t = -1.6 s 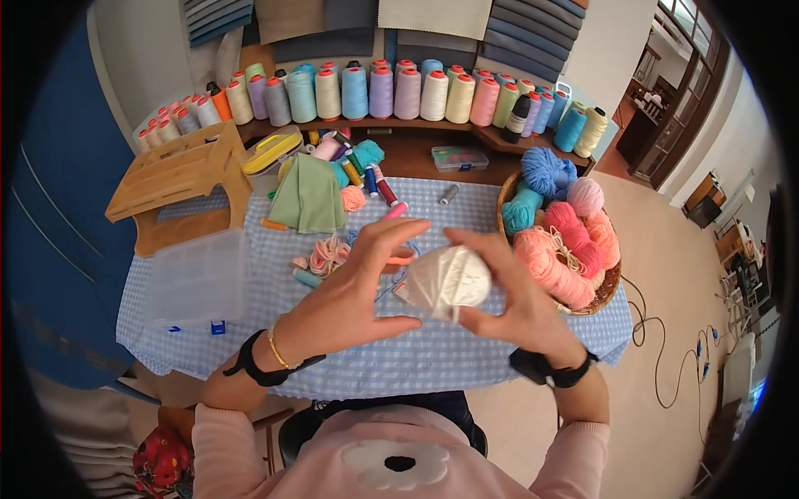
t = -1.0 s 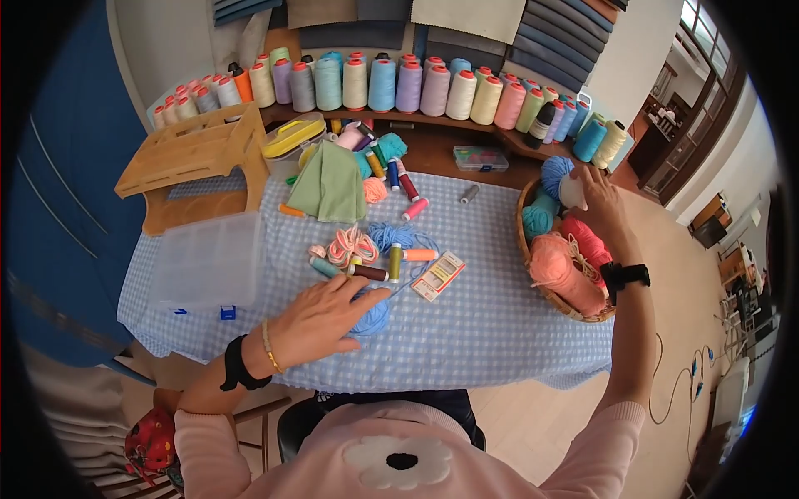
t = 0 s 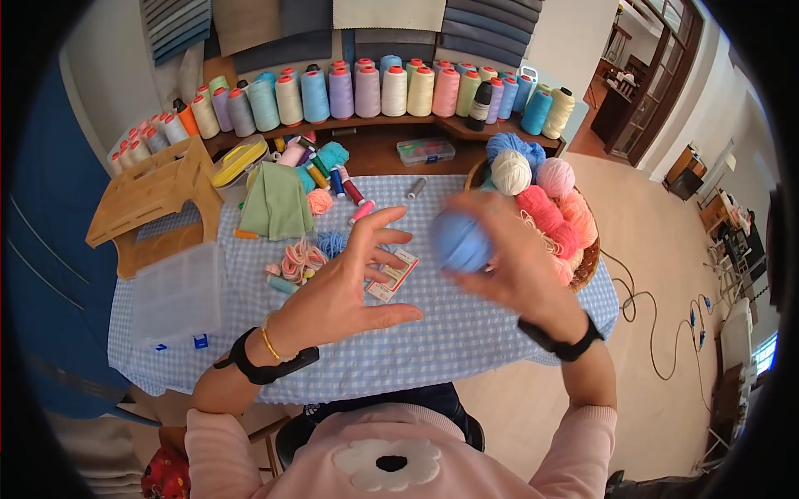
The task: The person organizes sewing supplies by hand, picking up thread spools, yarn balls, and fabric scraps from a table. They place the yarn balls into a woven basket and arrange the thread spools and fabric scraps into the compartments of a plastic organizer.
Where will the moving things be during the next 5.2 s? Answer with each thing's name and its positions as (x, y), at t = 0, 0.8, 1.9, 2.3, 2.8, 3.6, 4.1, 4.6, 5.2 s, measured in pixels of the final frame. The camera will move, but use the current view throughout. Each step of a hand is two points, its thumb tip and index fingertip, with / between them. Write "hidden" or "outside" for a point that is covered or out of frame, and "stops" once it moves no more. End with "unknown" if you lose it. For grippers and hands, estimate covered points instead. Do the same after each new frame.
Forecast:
light blue yarn ball: (461, 241) (544, 170) (365, 192) (398, 303) (381, 247) (389, 230) (411, 312) (369, 231) (398, 312)
left hand: (417, 318)/(399, 213) (363, 243)/(362, 180) (293, 197)/(361, 158) (400, 356)/(422, 275) (387, 258)/(386, 216) (357, 207)/(386, 224) (400, 331)/(414, 276) (344, 207)/(378, 213) (390, 340)/(417, 282)
right hand: (454, 270)/(449, 198) (531, 196)/(547, 137) (432, 235)/(433, 276) (425, 239)/(434, 255) (420, 304)/(427, 299) (410, 278)/(414, 276) (428, 256)/(428, 272) (404, 287)/(412, 277) (426, 294)/(426, 298)

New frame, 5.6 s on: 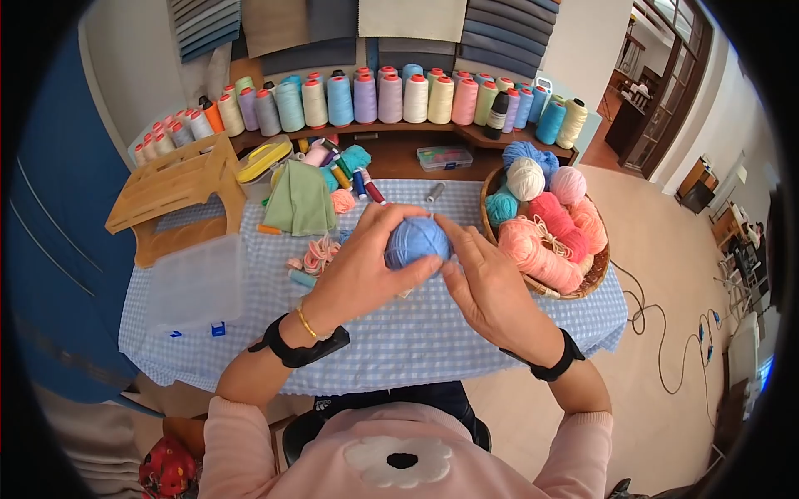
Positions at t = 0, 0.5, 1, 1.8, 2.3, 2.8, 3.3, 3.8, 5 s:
light blue yarn ball: (417, 247) (584, 171) (576, 198) (582, 203) stops
teal yarn skein: (351, 160) (351, 160) (351, 160) (351, 160) (344, 174) (401, 123) (542, 213) hidden (548, 222)
pale pink yarn skein: (316, 153) (316, 153) (316, 153) (298, 158) (316, 154) (319, 155) (324, 151) (349, 139) (547, 161)
left hand: (435, 267)/(421, 220) (381, 221)/(376, 182) (303, 195)/(298, 159) (293, 202)/(288, 176) (298, 172)/(297, 167) (315, 178)/(299, 166) (317, 178)/(302, 161) (318, 160)/(322, 135) (331, 207)/(329, 187)
right hand: (441, 279)/(443, 221) (579, 186)/(591, 149) (571, 207)/(584, 177) (353, 161)/(336, 153) (357, 188)/(357, 157) (422, 142)/(428, 107) (551, 239)/(563, 207) (486, 227)/(480, 182) (540, 171)/(548, 150)

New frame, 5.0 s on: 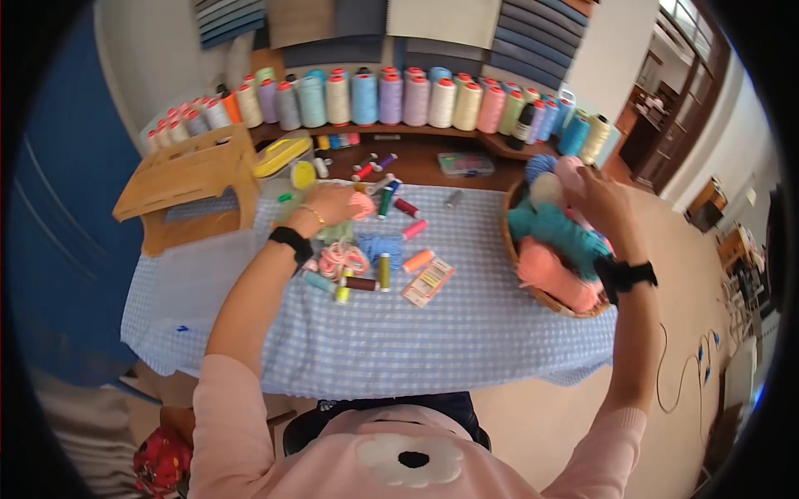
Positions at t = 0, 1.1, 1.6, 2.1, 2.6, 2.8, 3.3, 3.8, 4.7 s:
pale pink yarn skein: (572, 178) (583, 196) stops
small blue yarn bundle: (380, 249) (433, 192) (651, 228) (609, 282) stops
small peach yarn bundle: (361, 205) (361, 204) (360, 193) (458, 174) (528, 180) (526, 181) (518, 188) stops
clear organizer box with blue latches: (204, 279) (204, 279) (204, 279) (204, 279) (204, 279) (204, 279) (204, 279) (204, 279) (206, 300)
pale turquoise thread spool: (318, 282) (318, 282) (318, 282) (318, 282) (318, 282) (318, 282) (318, 282) (318, 282) (365, 252)
left hand: (350, 208)/(348, 187) (360, 213)/(361, 191) (353, 199)/(354, 185) (469, 178)/(454, 162) (532, 181)/(515, 172) (526, 188)/(511, 173) (334, 195)/(330, 180) (181, 267)/(169, 247) (152, 305)/(151, 305)
right hand: (564, 189)/(573, 167) (444, 214)/(439, 177) (651, 228)/(655, 218) (632, 258)/(640, 258) (609, 262)/(613, 254) (602, 263)/(607, 254) (441, 270)/(441, 254) (336, 201)/(332, 174) (386, 268)/(363, 247)

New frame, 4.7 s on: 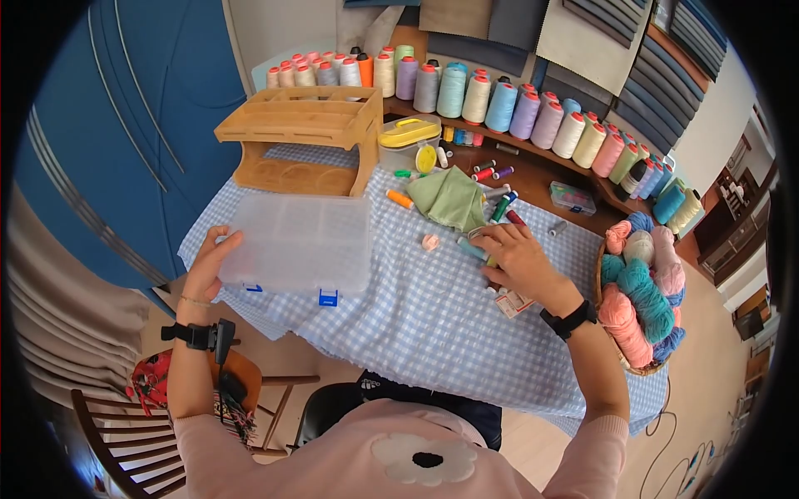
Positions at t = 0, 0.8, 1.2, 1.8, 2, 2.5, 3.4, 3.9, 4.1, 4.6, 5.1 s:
pink and white yarn bundle: hidden (530, 209) (711, 257) (676, 324) stops
clear organizer box with blue latches: (298, 245) (352, 268) (359, 274) (359, 274) (359, 274) (359, 274) (365, 270) (381, 270) stops
green fabric scrap: (448, 198) (448, 198) (448, 198) (448, 198) (448, 198) (448, 198) (458, 182) (517, 214) (510, 228) (498, 212) (498, 212)
left hand: (236, 230)/(233, 231) (280, 265)/(278, 257) (277, 233)/(264, 212) (492, 252)/(498, 234) (454, 223)/(457, 205) (341, 229)/(338, 199) (294, 246)/(291, 265) (364, 199)/(354, 173) (417, 157)/(411, 123) (410, 159)/(406, 120) (416, 165)/(411, 125)
right hand: (488, 271)/(476, 245) (544, 220)/(552, 206) (713, 265)/(719, 262) (684, 320)/(690, 312) (678, 306)/(688, 288) (438, 251)/(428, 224) (466, 176)/(474, 159) (529, 203)/(532, 188) (524, 230)/(538, 199) (483, 208)/(485, 168) (426, 176)/(445, 150)

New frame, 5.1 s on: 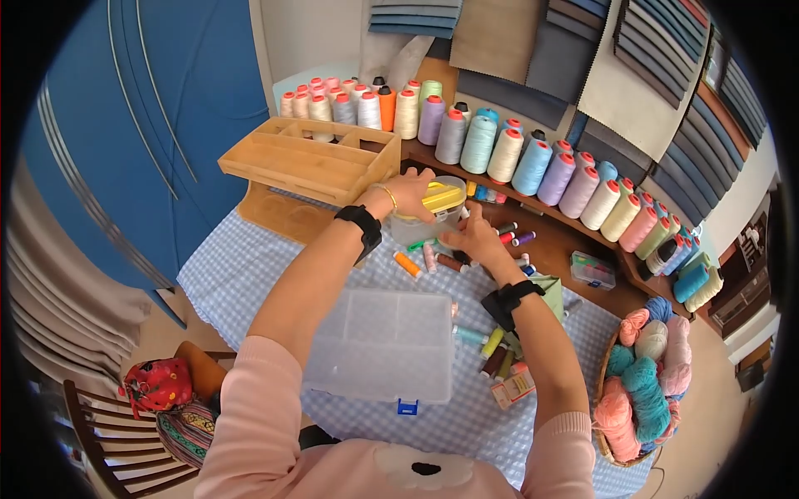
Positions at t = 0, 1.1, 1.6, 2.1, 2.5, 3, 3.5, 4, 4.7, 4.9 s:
clear oval case with yellow handle: (429, 208) (458, 222) (458, 222) (458, 223) (460, 225) (459, 216) (452, 215) (451, 221) (437, 230) (438, 228)
yellow oval divided tray: (439, 198) (465, 204) (462, 205) (465, 203) (467, 208) (468, 227) (573, 240) (576, 361) stops
left hand: (430, 227)/(430, 178) (475, 200)/(463, 196) (475, 197)/(466, 197) (473, 189)/(467, 197) (475, 196)/(468, 198) (465, 185)/(459, 194) (458, 197)/(444, 191) (458, 198)/(450, 189) (449, 214)/(443, 200) (437, 225)/(434, 205)
right hand: (440, 239)/(464, 208) (498, 201)/(495, 196) (501, 197)/(490, 199) (497, 201)/(494, 195) (499, 202)/(490, 197) (498, 210)/(491, 199) (599, 224)/(597, 194) (577, 322)/(577, 311) (524, 260)/(518, 235) (482, 241)/(476, 211)

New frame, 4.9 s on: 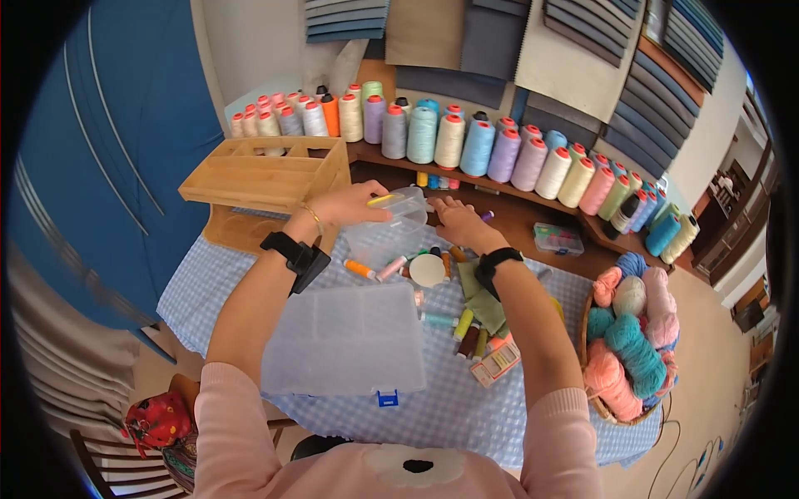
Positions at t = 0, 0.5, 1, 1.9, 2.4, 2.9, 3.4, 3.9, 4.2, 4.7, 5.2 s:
green fabric scrap: (483, 299) (483, 299) (483, 299) (483, 299) (483, 299) (483, 299) (483, 299) (483, 299) (483, 299) (509, 290) (496, 286)
clear oval case with yellow handle: (391, 221) (384, 222) (404, 219) (408, 219) (409, 221) (406, 222) (408, 222) (401, 224) stops
white thread spool: hidden (432, 215) (440, 234) (456, 274) (456, 274) (456, 274) (456, 274) (456, 274) (456, 274) (456, 274) hidden
red thread spool: (458, 224) (458, 224) (458, 224) (458, 224) (466, 226) (499, 242) (537, 270) hidden hidden hidden hidden
left hand: (389, 218)/(385, 200) (385, 221)/(381, 200) (403, 221)/(406, 194) (401, 227)/(408, 194) (399, 227)/(408, 196) (397, 227)/(407, 194) (401, 226)/(399, 192) (390, 181)/(378, 190) (376, 163)/(373, 188) (368, 161)/(360, 176) (377, 174)/(358, 188)
right hand: (440, 228)/(430, 200) (443, 213)/(433, 209) (484, 247)/(478, 225) (474, 206)/(473, 192) (471, 237)/(471, 217) (507, 253)/(505, 236) (542, 286)/(531, 259) (545, 276)/(536, 253) (537, 303)/(534, 257) (535, 283)/(531, 265) (528, 259)/(523, 239)

